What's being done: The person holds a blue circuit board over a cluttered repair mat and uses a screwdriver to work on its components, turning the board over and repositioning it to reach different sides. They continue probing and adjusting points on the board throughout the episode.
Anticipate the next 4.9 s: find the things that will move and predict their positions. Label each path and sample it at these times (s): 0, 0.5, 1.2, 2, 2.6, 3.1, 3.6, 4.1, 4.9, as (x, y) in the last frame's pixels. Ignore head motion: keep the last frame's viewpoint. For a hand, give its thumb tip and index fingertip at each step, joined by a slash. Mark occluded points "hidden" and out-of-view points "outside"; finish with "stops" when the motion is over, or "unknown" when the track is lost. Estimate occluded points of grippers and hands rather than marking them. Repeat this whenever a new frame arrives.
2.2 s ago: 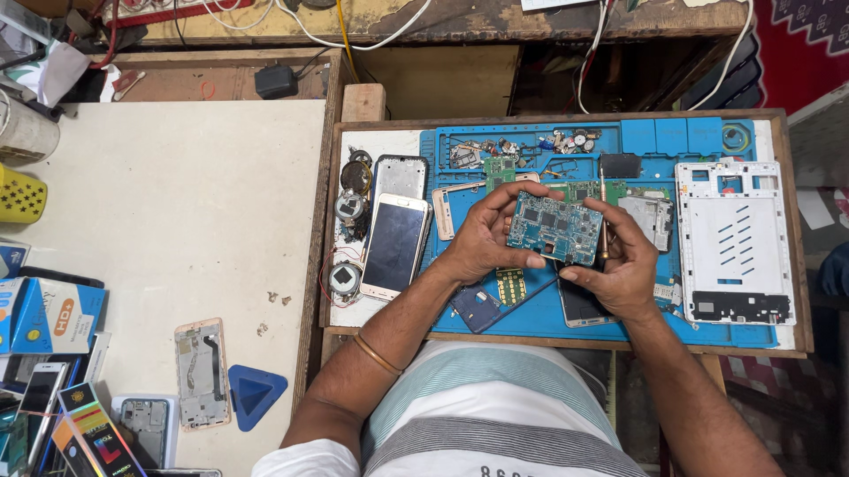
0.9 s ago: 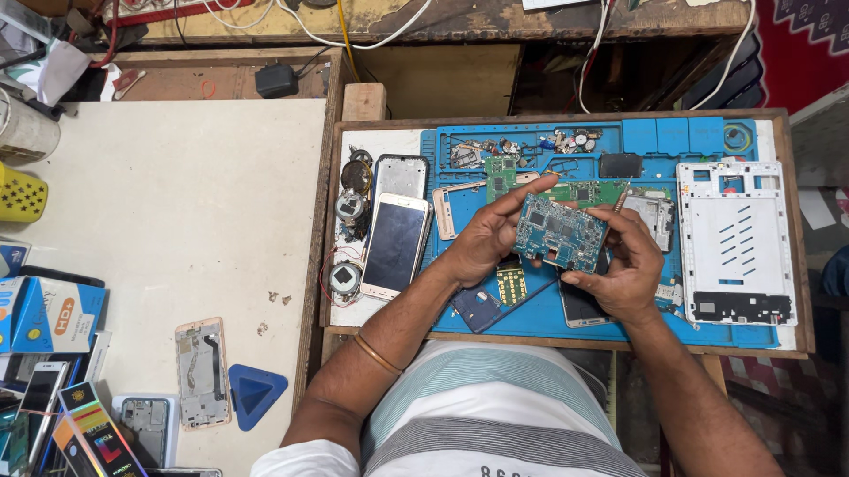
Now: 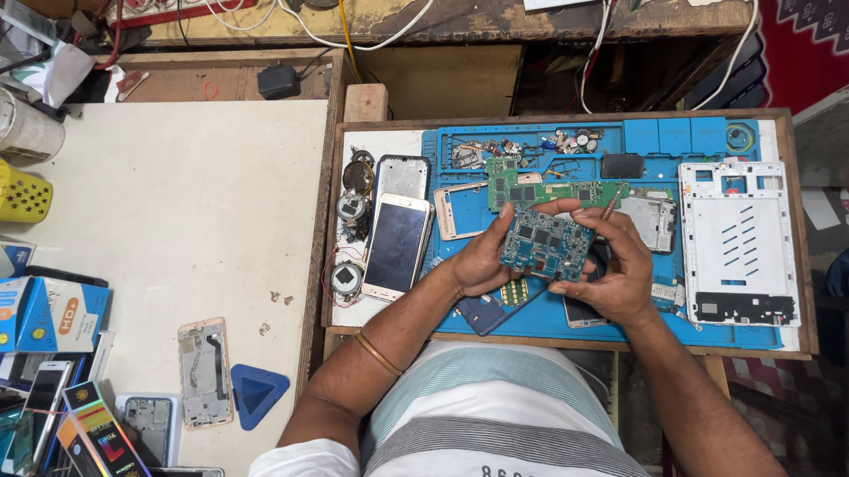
blue circuit board: (547, 244) (512, 205) (511, 199) (518, 208) (530, 223) (536, 224) (539, 226) (538, 226) (542, 233)
rose-gold precision screwdriver: (604, 219) (619, 213) (616, 241) (606, 248) (598, 254) (585, 252) stops
left hand: (501, 199)/(576, 201) (468, 178)/(536, 164) (462, 175)/(532, 162) (477, 175)/(542, 171) (495, 188)/(552, 194) (502, 192)/(556, 196) (506, 194)/(558, 199) (508, 196)/(557, 195) (519, 206)/(563, 205)
right hand: (550, 292)/(579, 220) (574, 244)/(608, 192) (604, 237)/(593, 219) (591, 240)/(583, 225) (579, 249)/(585, 238) (571, 250)/(571, 236) stops

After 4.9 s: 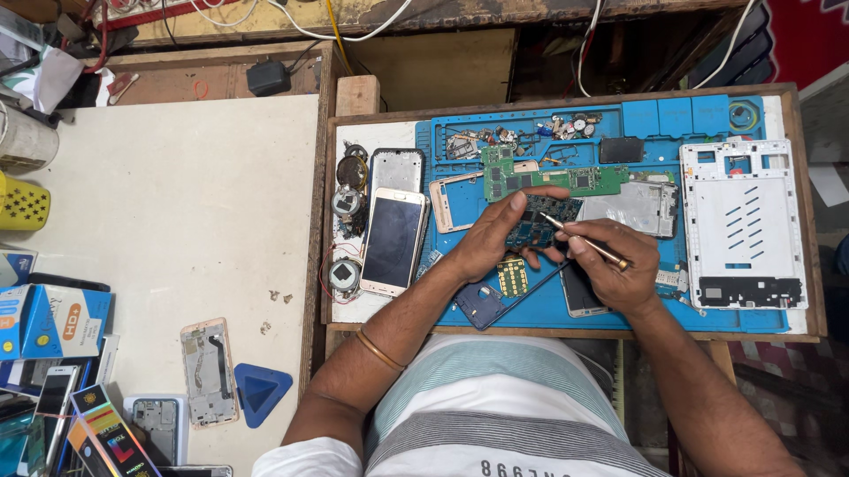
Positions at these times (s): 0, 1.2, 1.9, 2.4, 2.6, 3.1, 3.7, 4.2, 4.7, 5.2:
blue circuit board: (541, 221) (540, 224) (542, 224) (543, 223) (544, 223) (538, 216) (527, 205) (534, 205) (532, 202) (527, 202)
rose-gold precision screwdriver: (586, 241) (585, 241) (585, 241) (583, 242) (589, 239) (588, 240) (597, 225) (594, 235) stops
left hand: (517, 195)/(563, 193) (516, 198)/(563, 196) (514, 197)/(560, 196) (524, 202)/(565, 195) (524, 202)/(564, 196) (509, 191)/(557, 186) (492, 181)/(547, 173) (495, 185)/(551, 173) (495, 187)/(547, 164) (493, 188)/(545, 165)
right hand: (574, 240)/(570, 225) (574, 242)/(569, 226) (573, 240)/(570, 225) (574, 242)/(569, 226) (580, 239)/(572, 225) (579, 239)/(572, 227) (594, 231)/(581, 207) (592, 235)/(569, 221) stops

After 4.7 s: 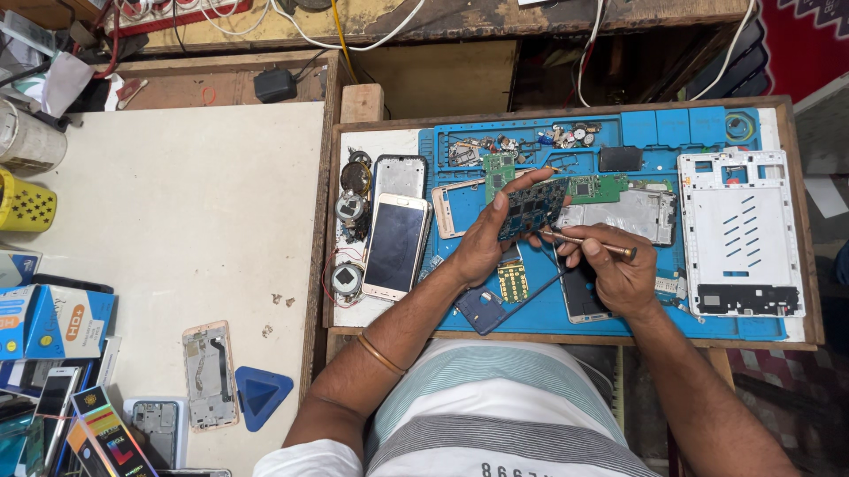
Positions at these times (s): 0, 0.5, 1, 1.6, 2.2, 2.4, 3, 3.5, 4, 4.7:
left hand: (496, 194)/(547, 173) (493, 195)/(545, 173) (497, 197)/(554, 183) (504, 200)/(558, 185) (508, 204)/(562, 196) (510, 203)/(563, 197) (500, 196)/(545, 182) (491, 192)/(546, 181) (486, 187)/(547, 180) (513, 209)/(555, 190)

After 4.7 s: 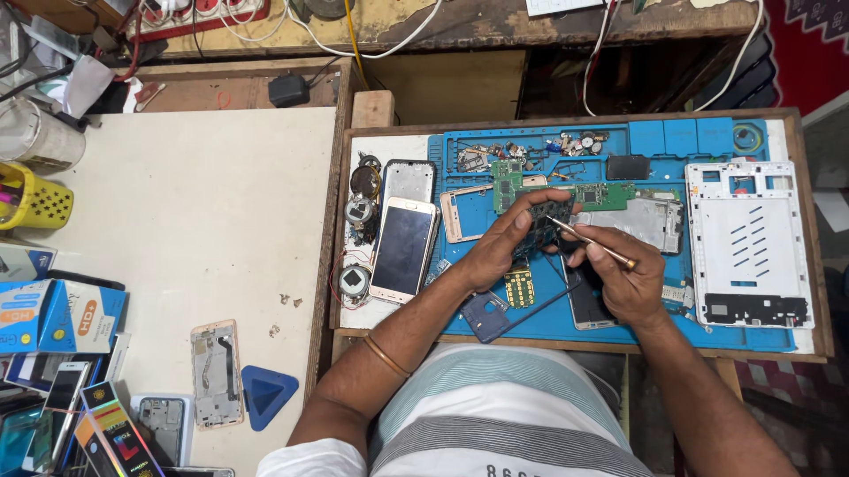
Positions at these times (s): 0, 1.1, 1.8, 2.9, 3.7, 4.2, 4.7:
blue circuit board: (543, 227) (526, 213) (551, 243) stops
rose-gold precision screwdriver: (592, 241) (607, 243) (594, 218) (589, 229) stops
left hand: (520, 215)/(562, 197) (488, 198)/(536, 176) (525, 208)/(569, 212) unknown
right hand: (591, 247)/(580, 228) (604, 241)/(589, 224) (559, 268)/(581, 210) (541, 282)/(571, 213) (539, 287)/(566, 218) stops

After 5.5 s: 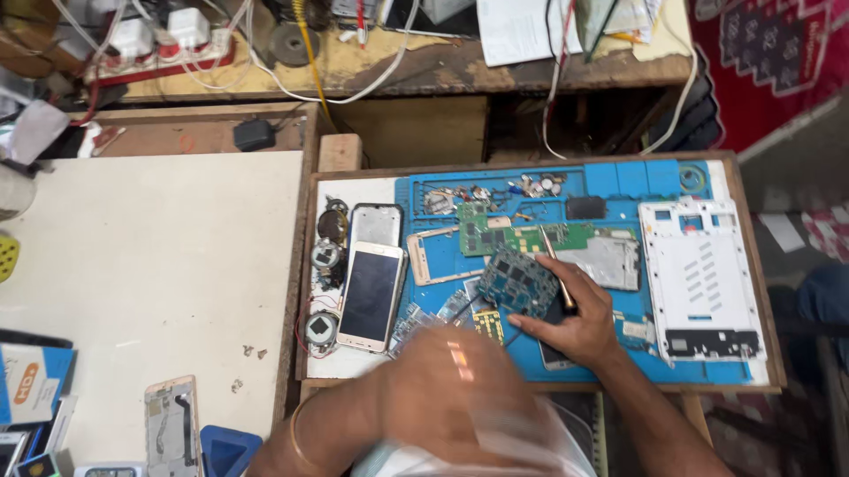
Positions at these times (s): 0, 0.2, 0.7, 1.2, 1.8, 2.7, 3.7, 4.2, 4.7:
blue circuit board: (519, 282) (519, 282) (515, 291) (490, 255) (508, 279) stops
rose-gold precision screwdriver: (556, 269) (558, 267) (553, 271) (585, 288) (536, 309) (538, 299) (536, 303) (539, 300) (542, 307)
left hand: (497, 407)/(512, 365) (474, 241)/(472, 217) (488, 246)/(535, 267) (448, 225)/(510, 215) (470, 236)/(534, 247) (476, 235)/(538, 245) (478, 257)/(528, 243) (483, 260)/(531, 246) (499, 276)/(537, 246)
right hand: (514, 321)/(541, 254) (515, 320)/(542, 255) (515, 324)/(536, 263) (581, 288)/(570, 271) (528, 316)/(524, 293) (531, 309)/(526, 287) (530, 314)/(521, 293) stops

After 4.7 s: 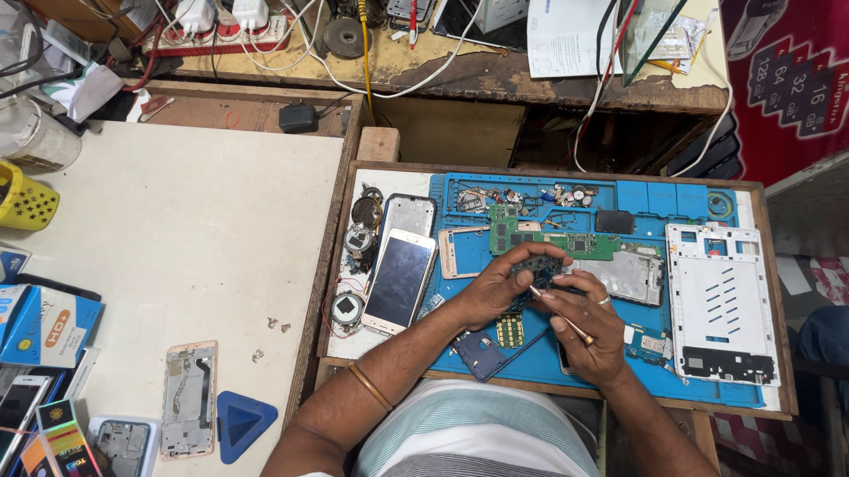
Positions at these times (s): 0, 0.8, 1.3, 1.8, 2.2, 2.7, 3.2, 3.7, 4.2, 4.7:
blue circuit board: (535, 281) (534, 280) (529, 274) (527, 272) (528, 273) (525, 269) stops
rose-gold precision screwdriver: (561, 314) (569, 303) (578, 296) (578, 297) (576, 298) (565, 302) stops
left hand: (525, 277)/(560, 255) (514, 266)/(558, 254) (500, 255)/(552, 242) (492, 249)/(550, 235) (490, 245)/(554, 239) (488, 241)/(550, 235) (486, 242)/(550, 233) (489, 242)/(550, 235) (491, 245)/(553, 238) (481, 234)/(550, 234)
right hand: (549, 321)/(545, 299) (566, 312)/(559, 291) (573, 303)/(567, 283) (573, 303)/(566, 283) (569, 305)/(563, 285) stops

